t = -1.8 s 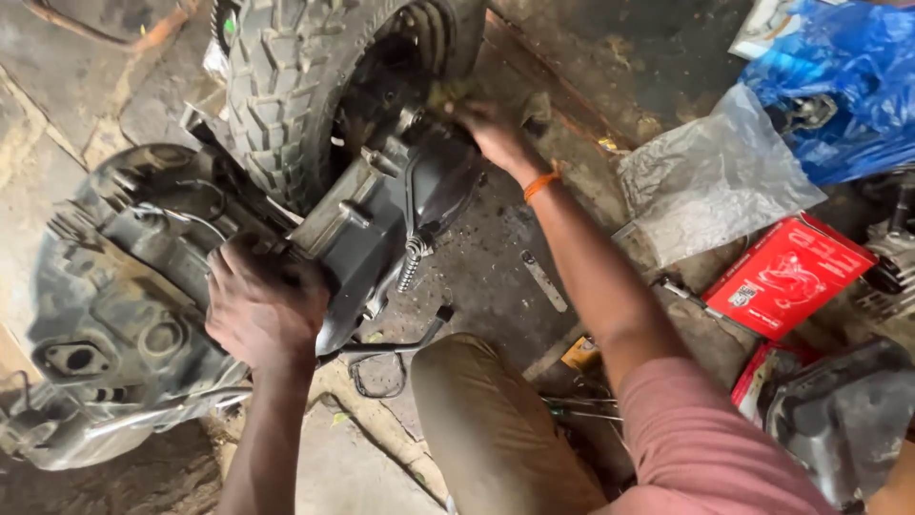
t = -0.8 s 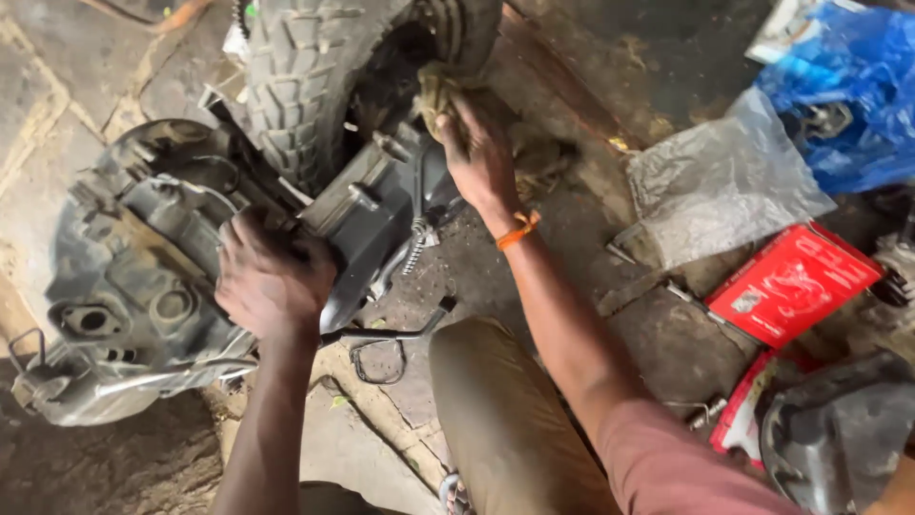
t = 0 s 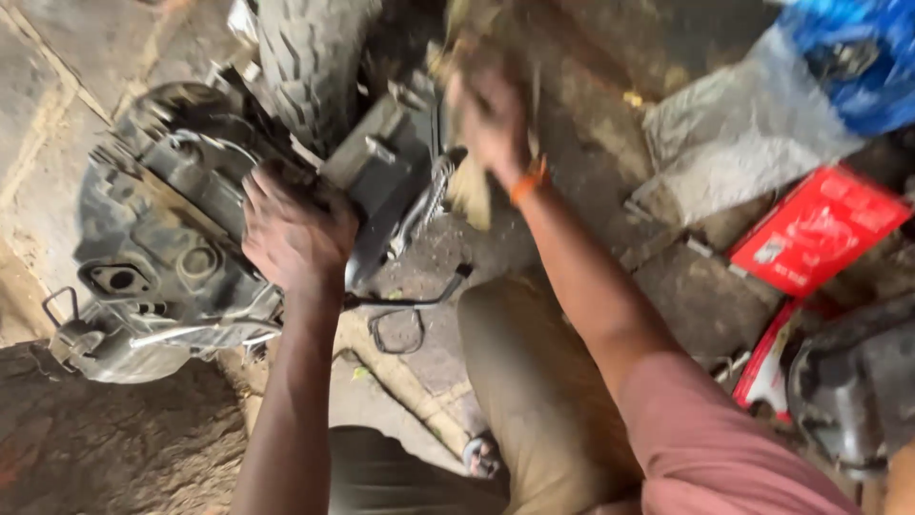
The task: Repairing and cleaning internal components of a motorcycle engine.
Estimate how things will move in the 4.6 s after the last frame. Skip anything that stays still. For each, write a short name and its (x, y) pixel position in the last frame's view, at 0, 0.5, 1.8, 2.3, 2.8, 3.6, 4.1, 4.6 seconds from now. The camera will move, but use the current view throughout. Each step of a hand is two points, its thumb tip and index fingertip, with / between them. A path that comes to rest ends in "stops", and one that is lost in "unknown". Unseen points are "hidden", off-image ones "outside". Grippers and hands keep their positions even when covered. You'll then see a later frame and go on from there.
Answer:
dirty khaki rag: (469, 129) (471, 216) (430, 368) (440, 370) (440, 370) (440, 370) (440, 370) (409, 383)
flat metal blade strip: (566, 253) (566, 253) (566, 253) (549, 262) (496, 227) (433, 231) (524, 245) (578, 253)
scooter engine assembly with rear wheel: (265, 179) (277, 187) (249, 197) (245, 207) (254, 211) (257, 216) (246, 211) (243, 229)
left hand: (327, 202)/(289, 181) (327, 204)/(278, 193) (294, 200)/(236, 180) (289, 202)/(238, 186) (299, 198)/(258, 187) (294, 196)/(252, 184) (294, 200)/(235, 178) (306, 189)/(278, 191)
right hand: (472, 81)/(469, 61) (440, 203)/(458, 180) (426, 362)/(432, 360) (557, 269)/(575, 254) (480, 219)/(477, 213) (441, 208)/(436, 211) (538, 222)/(543, 222) (444, 335)/(442, 321)

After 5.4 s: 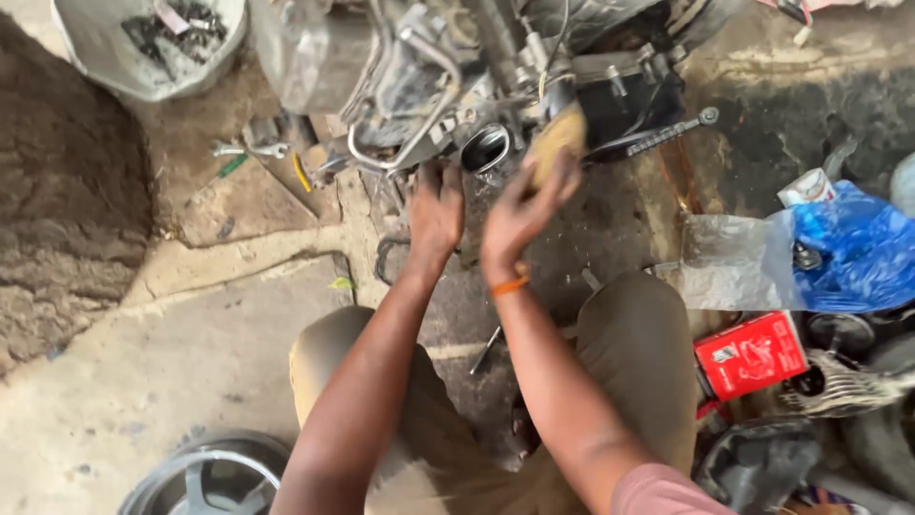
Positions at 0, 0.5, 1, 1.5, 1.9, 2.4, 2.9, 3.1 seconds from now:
dirty khaki rag: (558, 143) (523, 160) outside outside outside outside outside outside
left hand: (451, 168)/(445, 165) (419, 166)/(423, 177) (489, 163)/(466, 148) (401, 145)/(400, 121) (274, 144)/(276, 124) (409, 115)/(408, 138) (424, 31)/(446, 42) outside
right hand: (540, 162)/(571, 144) (529, 31)/(521, 8) (492, 33)/(496, 38) outside (490, 27)/(519, 48) (458, 5)/(464, 20) outside (515, 9)/(529, 10)

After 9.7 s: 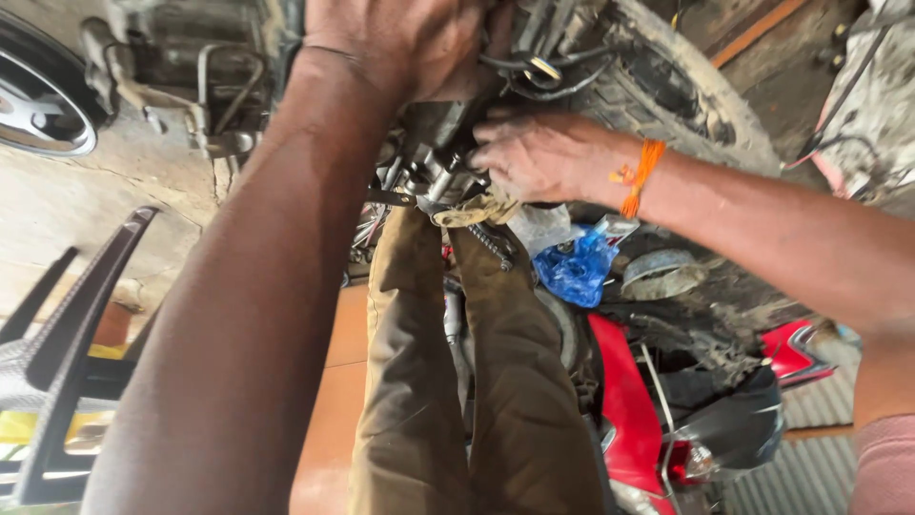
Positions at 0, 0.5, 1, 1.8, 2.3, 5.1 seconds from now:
dirty khaki rag: (486, 209) (530, 191) (511, 194) (568, 201) (560, 213) (565, 220)
scooter engine assembly with rear wheel: hidden hidden (394, 58) (449, 71) (480, 78) hidden
right hand: (495, 174)/(484, 164) (488, 163)/(462, 159) (483, 144)/(495, 156) (575, 146)/(571, 130) (586, 180)/(571, 174) (523, 164)/(496, 191)

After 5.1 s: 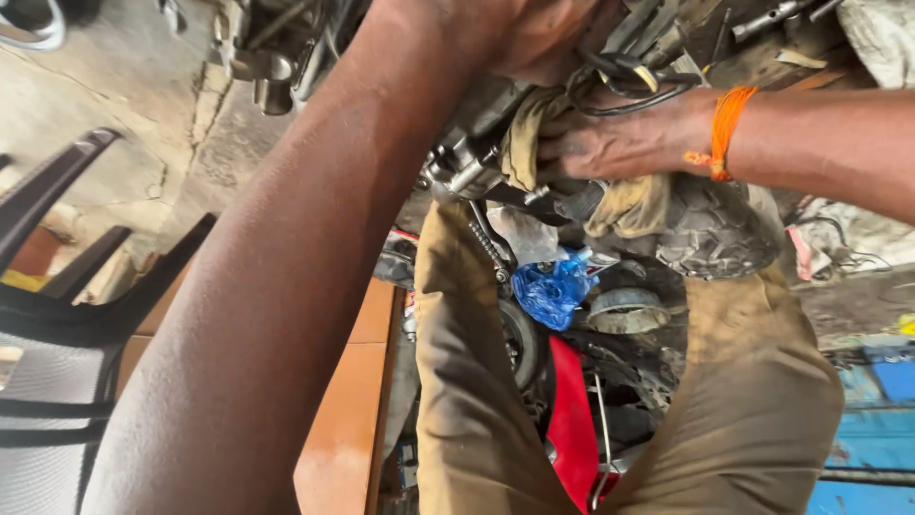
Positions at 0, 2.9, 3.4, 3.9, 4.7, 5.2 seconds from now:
dirty khaki rag: (593, 179) (555, 161) (534, 150) (698, 210) (793, 251) (793, 251)
scooter engine assembly with rear wheel: hidden hidden hidden (478, 94) (516, 87) (516, 87)
right hand: (573, 107)/(535, 128) (569, 220)/(554, 211) (560, 214)/(555, 209) (748, 261)/(731, 204) (670, 239)/(690, 222) (745, 283)/(748, 289)

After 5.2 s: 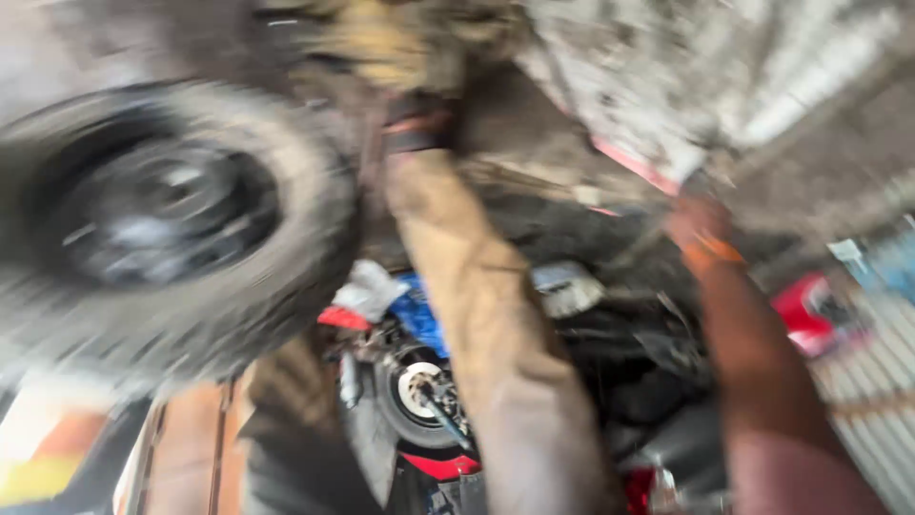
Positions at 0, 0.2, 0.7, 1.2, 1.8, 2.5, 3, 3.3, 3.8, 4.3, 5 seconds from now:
starter motor with red and green wires: hidden hidden hidden (215, 460) (114, 471) (135, 365) (222, 221) (225, 193) (193, 191) (192, 172) (184, 173)
left hand: (380, 221)/(365, 186) (297, 278)/(259, 248) (369, 456)/(319, 406) (196, 466)/(228, 401) (94, 460)/(173, 417) (32, 400)/(155, 363) (152, 264)/(133, 229) (183, 234)/(176, 230) (175, 228)/(168, 224) (192, 224)/(152, 207) (178, 232)/(147, 213)
right hand: (682, 222)/(692, 227) (812, 293)/(819, 272) outside outside outside/(76, 461) (162, 343)/(153, 299) (235, 231)/(245, 161) (239, 197)/(248, 129) (207, 204)/(217, 139) (209, 186)/(223, 118) (206, 185)/(218, 115)

